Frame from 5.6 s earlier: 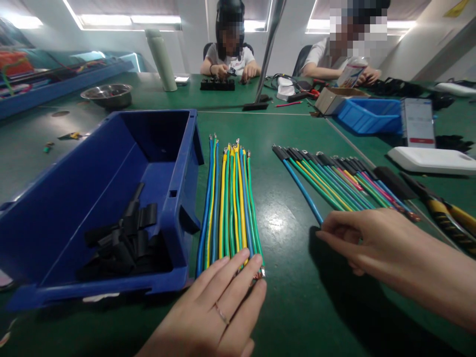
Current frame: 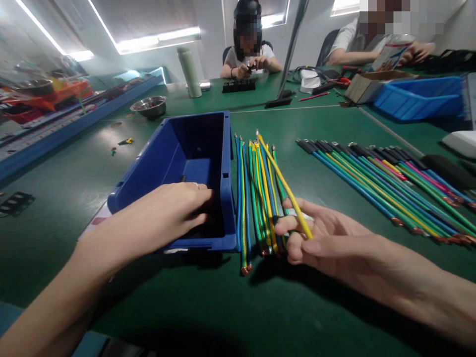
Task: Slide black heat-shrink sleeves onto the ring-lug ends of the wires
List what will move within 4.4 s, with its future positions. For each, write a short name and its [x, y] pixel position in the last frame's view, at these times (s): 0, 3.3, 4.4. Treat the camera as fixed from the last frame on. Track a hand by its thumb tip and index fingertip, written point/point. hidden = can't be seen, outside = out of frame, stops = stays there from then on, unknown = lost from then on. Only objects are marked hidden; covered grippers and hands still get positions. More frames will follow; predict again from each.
yellow-green ring-lug wire: hidden [302, 248] [343, 235]
left hand: [205, 214]/[209, 217] [201, 188]/[206, 203] [240, 224]/[260, 213]

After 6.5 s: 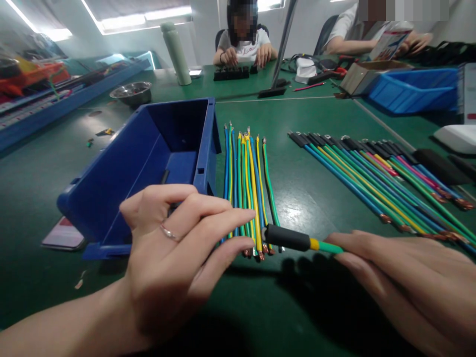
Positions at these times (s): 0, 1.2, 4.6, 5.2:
yellow-green ring-lug wire: [336, 249] [324, 263] hidden [320, 263]
black heat-shrink sleeve: [288, 238] [285, 257] [282, 262] [281, 259]
left hand: [232, 222]/[243, 213] [258, 251]/[256, 239] [289, 254]/[275, 232] [256, 247]/[258, 241]
right hand: [341, 257]/[320, 258] [329, 271]/[313, 274] unknown

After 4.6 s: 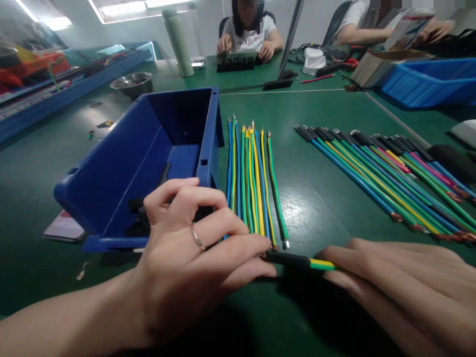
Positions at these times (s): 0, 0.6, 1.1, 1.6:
left hand: [295, 252]/[281, 228] [261, 243]/[263, 237] [268, 251]/[264, 240] [256, 237]/[264, 237]

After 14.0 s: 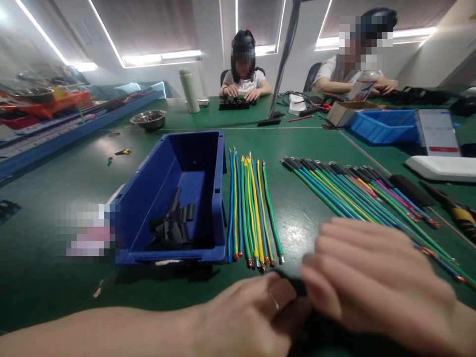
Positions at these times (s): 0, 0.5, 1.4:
black heat-shrink sleeve: [297, 288] [305, 286] [297, 272]
green ring-lug wire with yellow stripe: [270, 209] [275, 208] [298, 217]
left hand: [320, 335]/[308, 314] [308, 302]/[304, 277] [298, 279]/[293, 270]
right hand: [298, 247]/[313, 271] [286, 236]/[269, 232] [300, 225]/[301, 230]

